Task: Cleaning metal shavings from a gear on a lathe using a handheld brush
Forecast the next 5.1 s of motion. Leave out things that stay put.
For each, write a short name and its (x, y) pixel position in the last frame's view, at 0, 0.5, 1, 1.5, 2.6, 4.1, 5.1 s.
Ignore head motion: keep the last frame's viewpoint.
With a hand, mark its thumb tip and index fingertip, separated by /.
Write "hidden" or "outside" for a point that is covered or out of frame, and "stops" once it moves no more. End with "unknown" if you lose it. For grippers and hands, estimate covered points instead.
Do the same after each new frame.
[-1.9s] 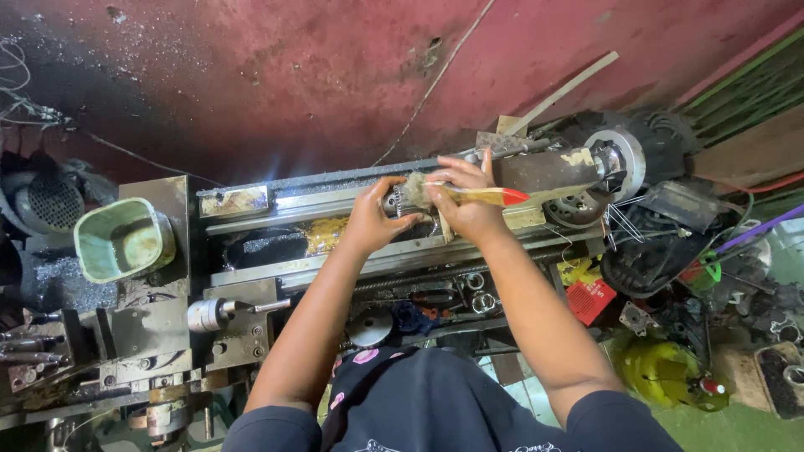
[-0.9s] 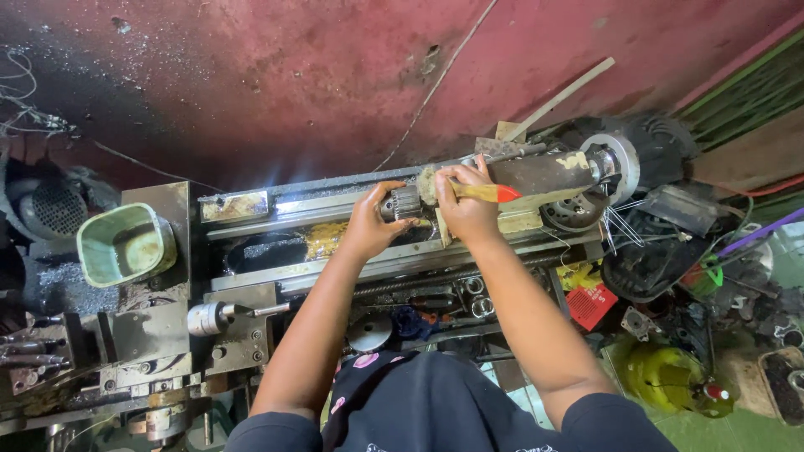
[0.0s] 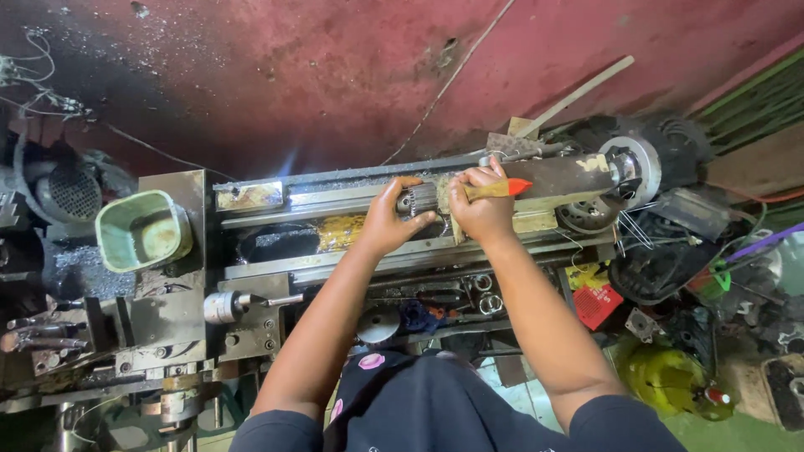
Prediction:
left hand: (435, 219)/(420, 185) (432, 210)/(419, 179) (431, 217)/(418, 186) (431, 221)/(419, 187) (431, 221)/(423, 186) (430, 215)/(417, 183) (431, 199)/(418, 182)

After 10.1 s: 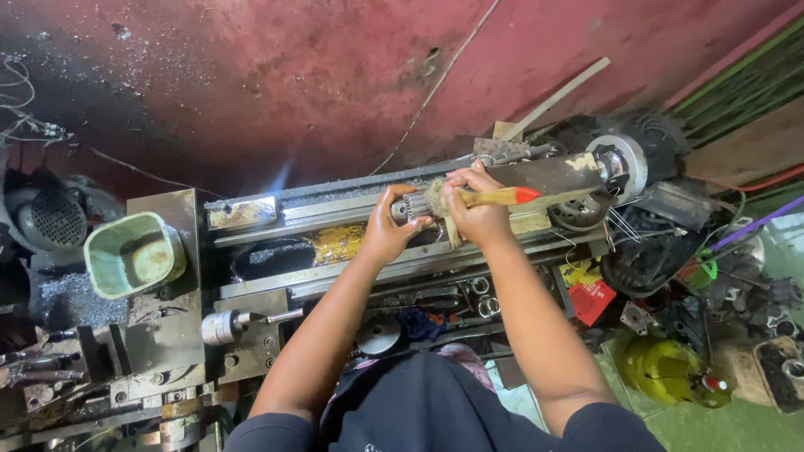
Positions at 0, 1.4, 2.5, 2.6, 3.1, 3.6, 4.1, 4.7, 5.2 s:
wooden paintbrush with red tip: (482, 197) (478, 193) (479, 187) (484, 186) (481, 186) (473, 188) (485, 186) (472, 192) (462, 203)
right hand: (447, 188)/(450, 190) (444, 188)/(449, 192) (451, 186)/(451, 189) (455, 179)/(456, 181) (452, 179)/(455, 182) (433, 186)/(436, 189) (453, 179)/(454, 182) (443, 183)/(446, 188) (428, 202)/(427, 198)

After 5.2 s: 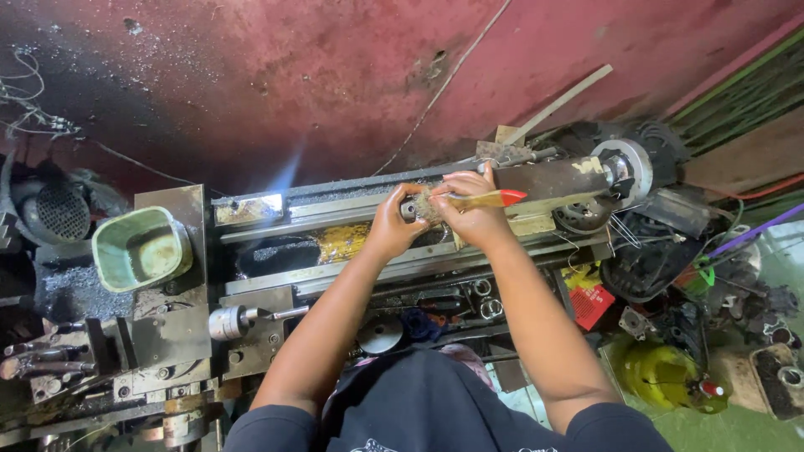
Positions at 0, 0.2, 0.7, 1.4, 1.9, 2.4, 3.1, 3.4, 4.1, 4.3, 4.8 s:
wooden paintbrush with red tip: (470, 202) (485, 195) (483, 199) (478, 200) (472, 209) (477, 206) (491, 212) (482, 211) (479, 206) (485, 207) (483, 213)
right hand: (437, 200)/(435, 197) (457, 190)/(456, 189) (451, 191)/(456, 192) (452, 187)/(453, 189) (435, 201)/(440, 203) (451, 197)/(450, 198) (453, 192)/(456, 199) (448, 195)/(453, 200) (449, 188)/(454, 193) (450, 194)/(458, 200) (447, 197)/(453, 199)

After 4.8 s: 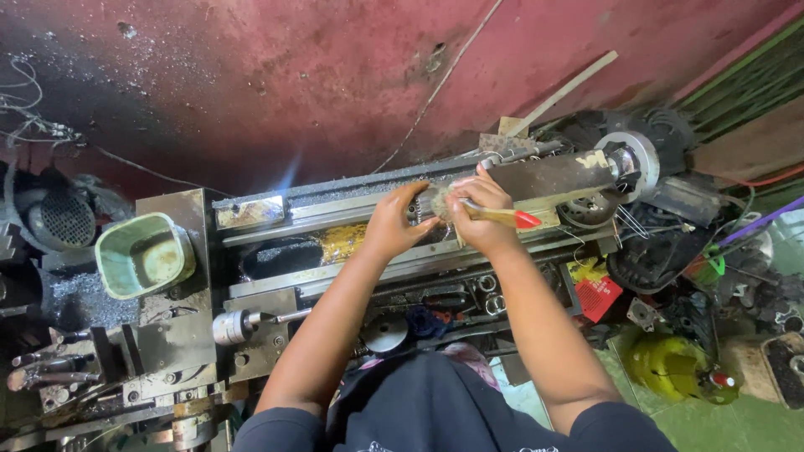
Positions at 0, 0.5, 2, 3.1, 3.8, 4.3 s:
wooden paintbrush with red tip: (485, 212) (491, 207) (483, 205) (494, 197) (479, 199) (480, 197)
right hand: (448, 197)/(453, 199) (457, 187)/(459, 192) (449, 187)/(458, 194) (457, 184)/(464, 188) (442, 196)/(444, 195) (448, 180)/(457, 184)

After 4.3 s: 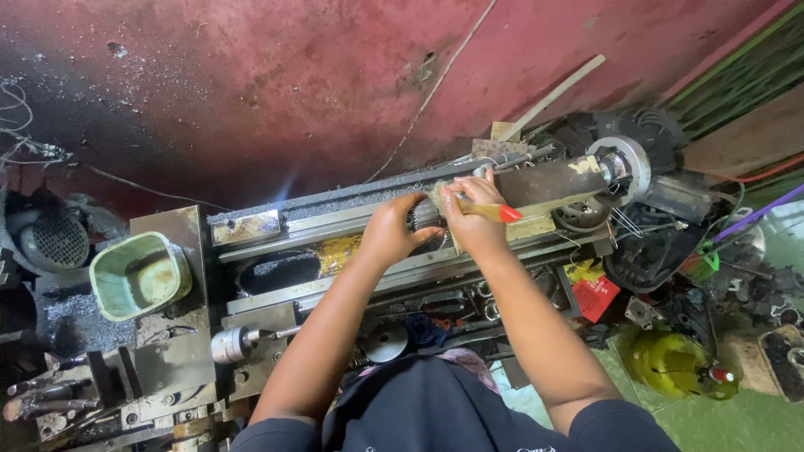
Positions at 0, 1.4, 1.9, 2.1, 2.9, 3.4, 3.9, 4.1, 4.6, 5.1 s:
wooden paintbrush with red tip: (475, 207) (480, 206) (475, 214) (488, 208) (468, 214) (470, 214) (461, 242) (480, 232) (476, 190) (483, 196)
right hand: (443, 191)/(451, 195) (444, 191)/(448, 193) (446, 201)/(449, 201) (452, 191)/(456, 196) (436, 202)/(444, 198) (432, 216)/(438, 210) (437, 235)/(434, 228) (453, 240)/(447, 231) (445, 198)/(446, 189) (449, 196)/(449, 194)

